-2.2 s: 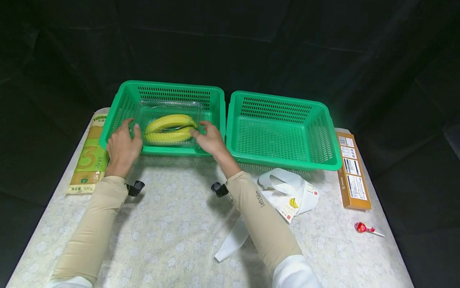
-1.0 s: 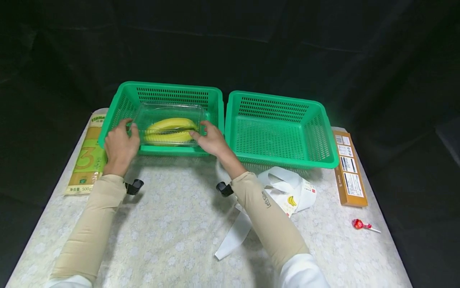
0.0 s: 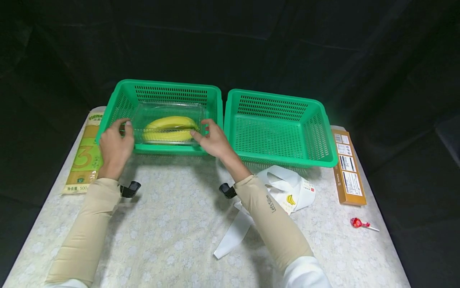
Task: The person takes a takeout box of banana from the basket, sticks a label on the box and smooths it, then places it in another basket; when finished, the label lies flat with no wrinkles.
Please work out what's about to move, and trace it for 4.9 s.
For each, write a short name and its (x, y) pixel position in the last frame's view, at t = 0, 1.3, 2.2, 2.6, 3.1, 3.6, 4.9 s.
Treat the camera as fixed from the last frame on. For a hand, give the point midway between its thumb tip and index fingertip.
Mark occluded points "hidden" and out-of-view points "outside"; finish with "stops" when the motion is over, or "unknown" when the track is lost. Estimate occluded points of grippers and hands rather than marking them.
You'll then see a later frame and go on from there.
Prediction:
left hand: (142, 121) (142, 123) (142, 125) (140, 125) (141, 126) (139, 125) (135, 128)

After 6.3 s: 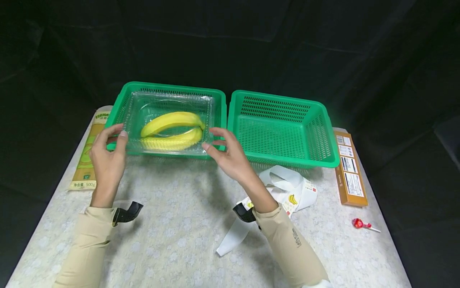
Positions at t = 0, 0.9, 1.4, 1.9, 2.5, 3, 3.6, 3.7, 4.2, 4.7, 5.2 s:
clear plastic takeout box of bananas: (170, 126) (171, 129) (171, 131) (173, 134) (174, 140) (177, 147) (180, 157) (180, 158) (184, 164) (184, 166) (185, 168)
left hand: (137, 129) (137, 135) (137, 138) (138, 138) (143, 146) (147, 151) (153, 158) (155, 159) (160, 164) stops
right hand: (216, 137) (221, 139) (220, 140) (225, 140) (226, 147) (227, 154) (228, 163) (228, 165) (228, 167) stops

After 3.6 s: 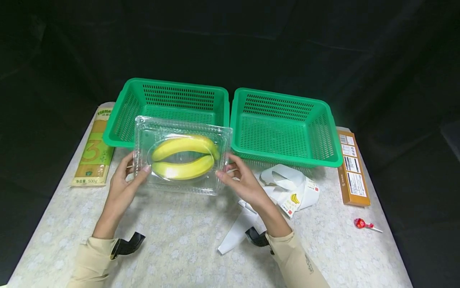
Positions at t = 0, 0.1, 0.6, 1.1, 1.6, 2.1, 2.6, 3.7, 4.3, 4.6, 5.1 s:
clear plastic takeout box of bananas: (183, 156) (182, 157) (186, 162) (186, 164) (188, 166) (186, 172) (187, 176) (191, 188) (191, 188) (191, 187) (192, 184)
left hand: (156, 156) (157, 158) (162, 162) (163, 165) (164, 165) (164, 167) (165, 169) (172, 178) (171, 178) (171, 177) (172, 173)
right hand: (230, 162) (231, 164) (230, 166) (229, 167) (230, 168) (229, 172) (229, 176) (231, 181) (229, 180) (232, 178) (230, 175)

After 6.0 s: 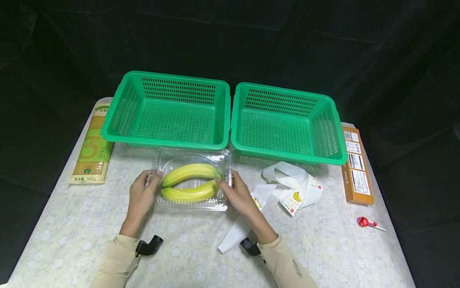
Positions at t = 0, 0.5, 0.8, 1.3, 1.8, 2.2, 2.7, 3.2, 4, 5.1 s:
right hand: (231, 171) (233, 170) (235, 172) (242, 181) (259, 181) (262, 191) (262, 195) (262, 196) (259, 199) (257, 204)

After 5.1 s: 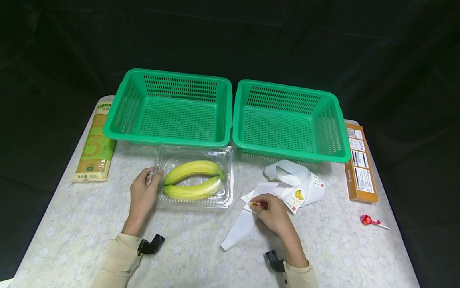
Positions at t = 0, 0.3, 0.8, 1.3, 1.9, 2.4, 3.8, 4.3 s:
white label sticker with banana picture: (255, 204) (255, 206) (256, 205) (252, 203) (242, 196) (230, 193) (210, 197) (211, 191)
left hand: (172, 168) (172, 168) (173, 167) (155, 164) (199, 176) (221, 195) (212, 191) (214, 198)
right hand: (259, 202) (259, 204) (259, 201) (252, 200) (239, 195) (230, 189) (224, 189) (224, 180)

